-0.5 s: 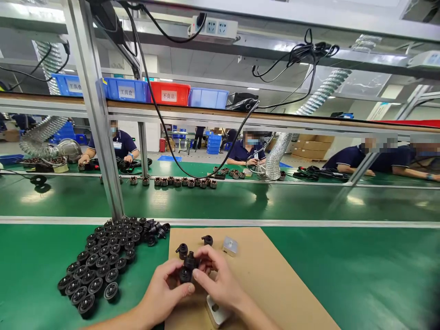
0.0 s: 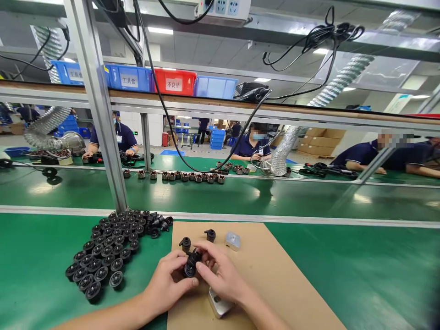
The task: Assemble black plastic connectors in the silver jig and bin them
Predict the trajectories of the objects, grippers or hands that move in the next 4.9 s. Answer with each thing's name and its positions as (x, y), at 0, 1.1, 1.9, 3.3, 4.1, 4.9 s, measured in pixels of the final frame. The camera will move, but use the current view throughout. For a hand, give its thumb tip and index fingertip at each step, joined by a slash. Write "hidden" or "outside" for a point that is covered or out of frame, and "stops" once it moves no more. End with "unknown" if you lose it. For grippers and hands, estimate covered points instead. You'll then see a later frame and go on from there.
black plastic connector body: (195, 258) (194, 260) (195, 261) (198, 255) (222, 250) (227, 269)
round black plastic cap: (190, 269) (188, 260) (185, 261) (189, 256) (221, 257) (224, 276)
silver slotted jig plate: (221, 302) (221, 302) (221, 302) (221, 302) (221, 302) (222, 288)
left hand: (198, 280)/(198, 274) (192, 269)/(195, 251) (192, 270)/(193, 253) (187, 261)/(190, 244) (207, 328)/(205, 267) (210, 295)/(211, 268)
right hand: (200, 266)/(193, 250) (201, 268)/(195, 264) (199, 267)/(196, 261) (199, 265)/(194, 252) (227, 254)/(221, 246) (235, 275)/(225, 265)

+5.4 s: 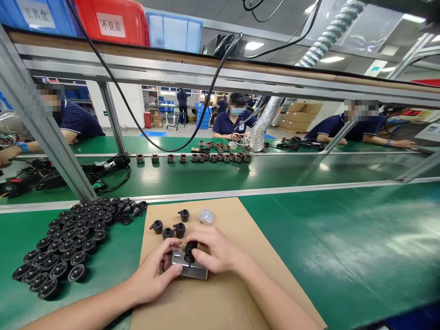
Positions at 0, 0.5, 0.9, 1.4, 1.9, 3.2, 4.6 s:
black plastic connector body: (191, 248) (191, 245) (190, 246) (190, 247) (191, 261) (187, 264) hidden
round black plastic cap: (190, 256) (190, 251) (190, 252) (189, 253) (191, 265) hidden hidden
small silver square block: (206, 216) (206, 216) (206, 216) (206, 216) (206, 216) (198, 255) (193, 263)
left hand: (181, 263)/(182, 244) (181, 261)/(181, 243) (181, 261)/(182, 244) (181, 261)/(182, 244) (179, 276)/(185, 249) (175, 272)/(185, 245) (180, 279)/(182, 234)
right hand: (196, 254)/(186, 248) (192, 257)/(183, 239) (191, 256)/(188, 249) (191, 257)/(185, 251) (204, 224)/(205, 206) (203, 271)/(181, 246) (192, 289)/(177, 254)

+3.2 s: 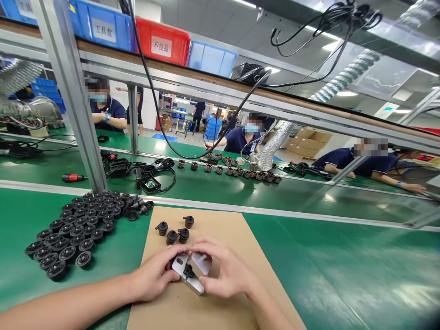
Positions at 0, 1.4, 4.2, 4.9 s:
silver slotted jig plate: (188, 274) (183, 272) hidden (187, 283)
small silver square block: (201, 262) (195, 271) hidden (193, 271)
left hand: (176, 275)/(188, 250) (179, 283)/(187, 239) (184, 274)/(192, 237) (173, 291)/(191, 242)
right hand: (206, 279)/(188, 250) (193, 295)/(182, 258) (190, 272)/(190, 268) (252, 250)/(261, 252)

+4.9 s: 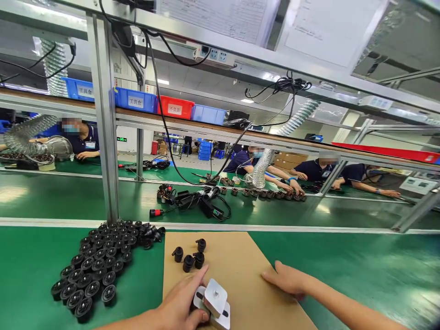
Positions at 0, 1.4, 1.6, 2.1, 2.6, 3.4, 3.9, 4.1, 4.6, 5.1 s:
silver slotted jig plate: (212, 310) (205, 307) (204, 304) (197, 302) (199, 301) (198, 300) (197, 299) (197, 299) (198, 298) (200, 297)
small silver square block: (215, 296) hidden (213, 304) hidden hidden hidden hidden hidden (219, 266) (223, 252)
left hand: (198, 322)/(209, 265) (205, 322)/(205, 259) (203, 321)/(205, 259) (207, 315)/(206, 263) (208, 315)/(207, 262) (203, 301)/(206, 272) (212, 310)/(215, 269) (212, 306)/(214, 267) unknown
right hand: (265, 270)/(274, 271) (215, 308)/(214, 302) (208, 321)/(209, 296) (212, 309)/(212, 305) (204, 299)/(207, 293) unknown

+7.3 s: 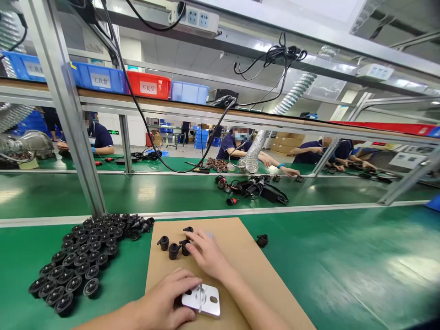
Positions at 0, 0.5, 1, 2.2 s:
silver slotted jig plate: (201, 299) (195, 279) stops
black plastic connector: (185, 247) (201, 249) (197, 274) (195, 278)
left hand: (190, 317)/(205, 285) (184, 293)/(192, 261) (185, 288)/(188, 256) (184, 294)/(188, 257)
right hand: (190, 244)/(185, 236) (203, 239)/(202, 244) (196, 266)/(195, 268) (207, 249)/(203, 230)

